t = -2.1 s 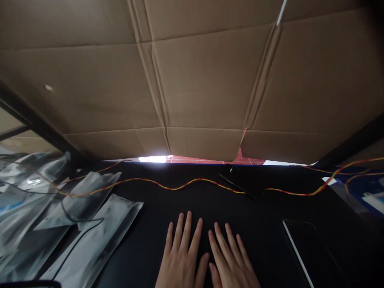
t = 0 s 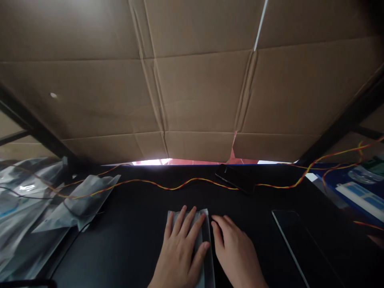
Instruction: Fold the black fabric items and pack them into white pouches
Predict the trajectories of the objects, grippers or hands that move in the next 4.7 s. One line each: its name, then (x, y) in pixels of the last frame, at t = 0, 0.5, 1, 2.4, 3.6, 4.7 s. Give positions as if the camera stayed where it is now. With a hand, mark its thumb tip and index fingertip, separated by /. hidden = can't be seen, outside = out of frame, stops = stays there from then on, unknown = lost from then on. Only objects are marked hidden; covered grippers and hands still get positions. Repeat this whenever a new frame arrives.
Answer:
frosted white zip pouch with logo: (191, 250) (185, 249) (188, 253) (105, 246) stops
black fabric item: hidden hidden hidden (196, 243) hidden (206, 246)
left hand: (201, 241)/(206, 216) (188, 235)/(197, 213) (187, 237)/(195, 213) (177, 260)/(182, 228) unknown
right hand: (216, 223)/(210, 219) (207, 246)/(208, 260) (215, 247)/(202, 244) (214, 241)/(207, 238) (268, 234)/(260, 221) (225, 238)/(216, 218)

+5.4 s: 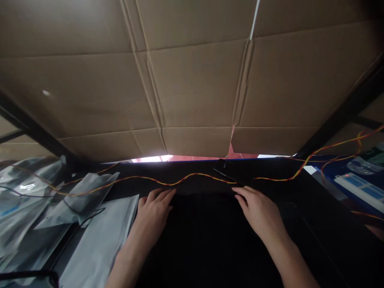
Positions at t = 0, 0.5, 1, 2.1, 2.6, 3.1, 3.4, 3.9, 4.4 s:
black fabric item: (205, 240) (205, 246) (201, 247) (212, 248) (196, 244) (196, 243) (200, 245) (192, 240) (195, 239)
left hand: (166, 202)/(175, 192) (157, 262)/(167, 246) (153, 245)/(170, 229) (166, 236)/(174, 214) (177, 261)/(184, 227) (174, 258)/(184, 226) (171, 262)/(183, 226) (167, 254)/(178, 224) (188, 237)/(192, 211)
right hand: (240, 192)/(233, 189) (258, 241)/(248, 227) (231, 245)/(226, 238) (262, 231)/(269, 224) (223, 239)/(217, 227) (221, 243)/(212, 220) (230, 229)/(237, 233) (207, 231)/(196, 229) (196, 245)/(188, 220)

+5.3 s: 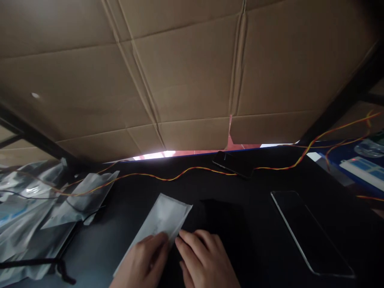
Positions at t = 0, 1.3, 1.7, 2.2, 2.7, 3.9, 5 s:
frosted white zip pouch with logo: (156, 236) (162, 233) (167, 234) (169, 232) (165, 239) (163, 236) (171, 232)
black fabric item: (225, 238) hidden (214, 250) (206, 244) (200, 248) (191, 243) (181, 238)
left hand: (168, 243)/(165, 260) (174, 232)/(169, 255) (181, 236)/(179, 256) (182, 234)/(185, 246) (182, 240)/(189, 233) (181, 276)/(183, 220) outside/(179, 212)

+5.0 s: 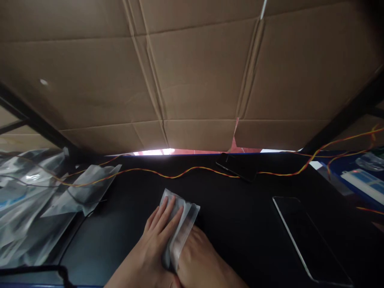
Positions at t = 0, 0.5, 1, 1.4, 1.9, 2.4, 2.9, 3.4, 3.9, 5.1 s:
frosted white zip pouch with logo: (175, 230) (175, 232) (172, 230) (169, 234) (172, 239) (174, 243) (106, 225) (98, 235) stops
black fabric item: (183, 236) (178, 235) (174, 236) hidden hidden hidden hidden hidden hidden hidden
left hand: outside/(182, 210) outside/(182, 216) (178, 269)/(181, 209) outside/(177, 257) unknown
right hand: (169, 259)/(163, 238) (168, 258)/(157, 240) (185, 250)/(179, 248) (208, 247)/(193, 246) (203, 248)/(200, 260) (218, 226)/(207, 214) (220, 228)/(210, 216) (212, 231)/(209, 210) (215, 225)/(211, 210) (212, 235)/(208, 211)

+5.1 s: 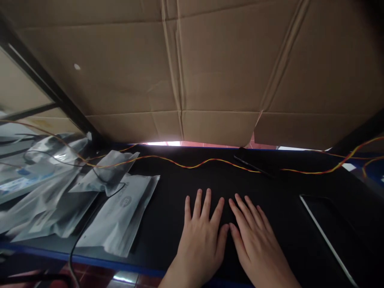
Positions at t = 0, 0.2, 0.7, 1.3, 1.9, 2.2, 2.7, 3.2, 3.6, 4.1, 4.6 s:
frosted white zip pouch with logo: (120, 214) (120, 214) (127, 208) (202, 244) (198, 243) (196, 237) (201, 239) (145, 225) (123, 221) stops
black fabric item: hidden hidden hidden hidden hidden hidden (205, 238) (235, 222) (230, 222) (233, 224) (225, 235)
left hand: (224, 226)/(226, 199) (203, 221)/(212, 204) (137, 210)/(139, 193) (217, 227)/(222, 204) (208, 216)/(214, 197) (206, 206)/(210, 188) (201, 234)/(201, 204) (153, 221)/(156, 200) (152, 226)/(163, 209) (203, 231)/(208, 203) (176, 207)/(177, 187)
right hand: (234, 227)/(231, 202) (231, 228)/(231, 202) (229, 228)/(230, 203) (236, 221)/(231, 205) (226, 217)/(225, 230) unknown

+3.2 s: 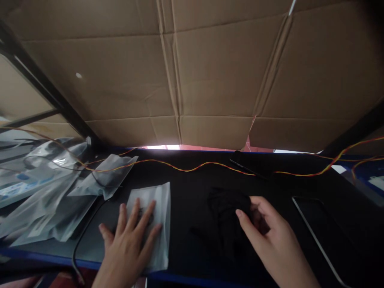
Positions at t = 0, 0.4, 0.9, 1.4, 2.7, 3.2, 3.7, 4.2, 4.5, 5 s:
frosted white zip pouch with logo: (143, 228) (121, 225) stops
black fabric item: (229, 222) (224, 223) (226, 225) (219, 235) (220, 230) (222, 231) (219, 228) (219, 227) (220, 229) (224, 238)
left hand: (151, 224)/(153, 203) (149, 229)/(160, 211) (198, 232)/(203, 205) (172, 209)/(173, 190) (208, 219)/(212, 204) (212, 231)/(206, 192) (209, 195)/(206, 179) (207, 195)/(207, 177) (187, 182)/(196, 175) (185, 211)/(193, 207)
right hand: (238, 212)/(239, 210) (211, 226)/(215, 208) (250, 212)/(243, 204) (262, 220)/(265, 200) (226, 216)/(228, 191) (241, 206)/(239, 186) (233, 186)/(229, 177) (241, 187)/(238, 180) (247, 185)/(245, 174) (265, 212)/(260, 210)

